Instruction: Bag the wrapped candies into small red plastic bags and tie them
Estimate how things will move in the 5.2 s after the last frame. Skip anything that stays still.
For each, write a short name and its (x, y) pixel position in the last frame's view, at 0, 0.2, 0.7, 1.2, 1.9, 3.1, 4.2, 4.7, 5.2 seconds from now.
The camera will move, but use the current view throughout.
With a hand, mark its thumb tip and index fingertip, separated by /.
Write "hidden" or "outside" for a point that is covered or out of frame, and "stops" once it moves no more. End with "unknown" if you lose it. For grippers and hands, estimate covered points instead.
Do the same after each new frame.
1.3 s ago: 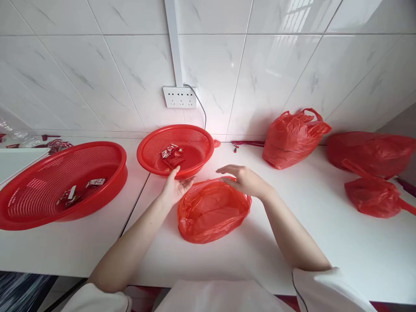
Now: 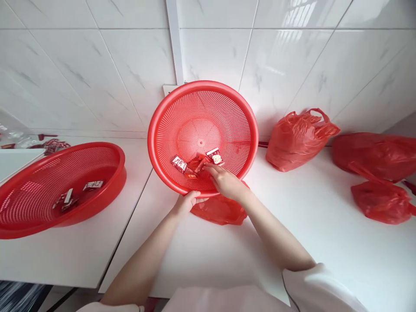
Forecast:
red plastic colander: (203, 139) (217, 144) (220, 147) (213, 143) (208, 141) (160, 126) (183, 130) (165, 125) (204, 133)
red and yellow candy packet: (199, 164) (206, 165) (215, 157) (226, 158) (223, 163) (213, 196) stops
small red and white candy: (179, 163) (179, 163) (179, 163) (179, 163) (179, 163) (179, 163) (216, 176) (191, 198) (191, 198)
tiny red candy: (191, 175) (191, 175) (191, 175) (191, 175) (191, 175) (191, 175) (191, 175) (191, 175) (204, 177)
left hand: (201, 191)/(204, 181) (207, 197)/(210, 185) (207, 197)/(210, 188) (203, 193)/(206, 186) (200, 191)/(202, 183) (177, 179)/(177, 171) (187, 184)/(189, 174) (180, 181)/(180, 175) (195, 190)/(199, 180)
right hand: (214, 176)/(204, 168) (211, 174)/(201, 164) (217, 160)/(214, 157) (219, 162)/(219, 158) (222, 155)/(217, 156) (220, 177)/(219, 171) (217, 168)/(210, 175) (211, 179)/(204, 176) (204, 195)/(197, 182)

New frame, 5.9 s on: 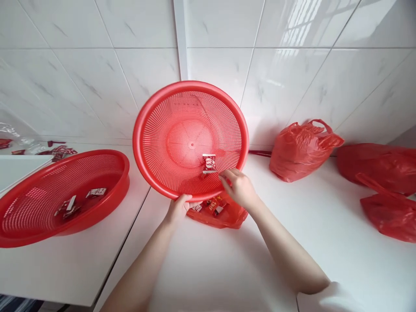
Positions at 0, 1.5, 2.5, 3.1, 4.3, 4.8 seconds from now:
red plastic colander: (190, 141) (219, 150) (187, 131) (240, 92) (11, 278) (69, 198)
dark red candy with white ends: (209, 163) (225, 172) (204, 198) stops
left hand: (192, 194)/(193, 188) (203, 202)/(207, 197) (173, 193)/(185, 187) (91, 216)/(65, 223) unknown
right hand: (221, 178)/(217, 178) (224, 177)/(228, 174) (230, 176)/(229, 167) (268, 158)/(281, 143) (124, 244)/(121, 225) (116, 204)/(117, 194)

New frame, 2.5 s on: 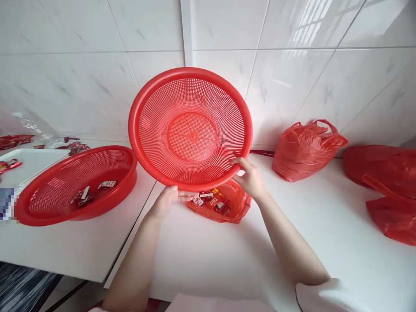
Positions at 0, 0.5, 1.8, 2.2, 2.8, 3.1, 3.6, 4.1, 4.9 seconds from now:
red plastic colander: (190, 129) (239, 93) (42, 244) (85, 186) (85, 174) stops
red plastic colander: (77, 185) (79, 184) hidden hidden (183, 156) stops
small red plastic bag: (220, 202) (220, 202) (220, 202) (220, 202) (220, 202) (219, 197) (220, 199) (223, 190) (227, 188)
left hand: (176, 185)/(188, 181) (103, 205)/(81, 209) unknown
right hand: (230, 172)/(230, 164) (266, 156)/(279, 142) (131, 229)/(130, 212) (125, 195)/(126, 186) (172, 230)/(164, 227) (230, 202)/(235, 203) (246, 189)/(248, 190) (256, 155)/(256, 152) (260, 152)/(259, 153)

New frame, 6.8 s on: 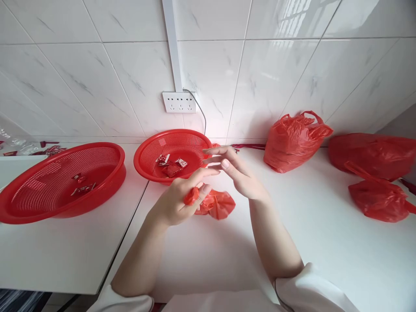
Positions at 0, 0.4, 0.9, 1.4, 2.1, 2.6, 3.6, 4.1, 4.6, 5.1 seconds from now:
small red plastic bag: (212, 203) (214, 211) (207, 203) (195, 218) (204, 206) (210, 203) (219, 198) (255, 187) (355, 185) (347, 186)
left hand: (209, 186)/(218, 172) (200, 179)/(215, 172) (201, 171)/(214, 155) (199, 169)/(207, 158) (197, 178)/(195, 177) (199, 172)/(196, 179) (179, 188)/(182, 186) (181, 181)/(181, 179) (185, 183)/(184, 179) (186, 185)/(186, 181)
right hand: (223, 165)/(213, 159) (207, 188)/(198, 162) (212, 168)/(209, 166) (213, 173)/(207, 169) (224, 166)/(218, 157) (228, 163)/(222, 154) (234, 167)/(239, 168) (275, 178)/(260, 175) (325, 148)/(323, 143) (273, 150)/(284, 145)

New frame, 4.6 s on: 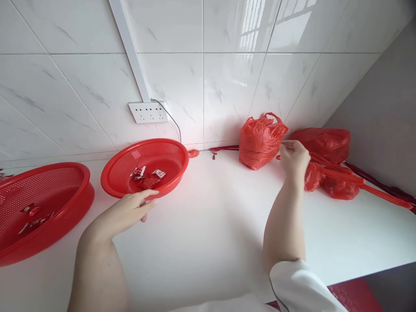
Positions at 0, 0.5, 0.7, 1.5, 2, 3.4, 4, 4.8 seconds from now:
large red bag stuffed with bags: (261, 141) (263, 141) (241, 143) (223, 157) (222, 157) (209, 160) stops
small red plastic bag: hidden hidden hidden (202, 167) (196, 170) (180, 263) (195, 224) (190, 222)
left hand: (157, 199)/(158, 194) (158, 201)/(161, 196) (162, 203)/(165, 197) (206, 188)/(199, 173) (186, 162)/(192, 161) (185, 238)/(184, 247) (171, 250)/(176, 250) (173, 224)/(166, 217)
right hand: (283, 146)/(281, 143) (244, 152)/(253, 147) (226, 159)/(228, 157) (215, 177)/(219, 180) (223, 158)/(215, 161) (202, 246)/(199, 242) (220, 185)/(218, 189) (208, 213)/(208, 217)

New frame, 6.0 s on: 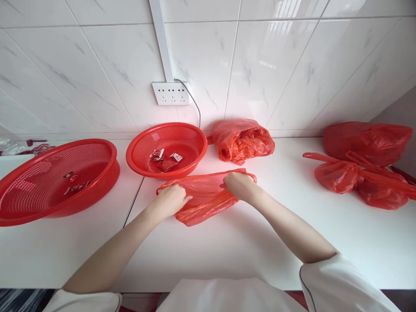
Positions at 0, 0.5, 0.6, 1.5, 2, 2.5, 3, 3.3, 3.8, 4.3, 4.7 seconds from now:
red plastic colander: (167, 150) (167, 150) (167, 150) (174, 138) (203, 141) (192, 139) (187, 136) (183, 135) (161, 131) (186, 133) (176, 137)
small red plastic bag: (205, 198) (203, 205) (203, 204) (194, 204) stops
dark red candy with white ends: hidden hidden hidden (162, 150) (183, 160) (205, 170) (234, 177) (231, 177) (184, 202) stops
left hand: (191, 199)/(182, 204) (181, 217)/(194, 192) (188, 210)/(195, 190) (184, 185)/(183, 179) (195, 194)/(197, 182) (189, 191)/(192, 184) (186, 189)/(187, 185) (184, 188)/(185, 186) (177, 183)/(176, 183) (187, 189)/(187, 185) (181, 186)/(184, 183)
right hand: (223, 187)/(226, 189) (230, 207)/(214, 188) (228, 204)/(213, 187) (210, 188)/(202, 183) (195, 186)/(192, 167) (206, 161)/(205, 170) (230, 144)/(230, 169) (232, 143)/(226, 170) (202, 166)/(206, 179) (196, 180)/(198, 166) (198, 182)/(194, 178)

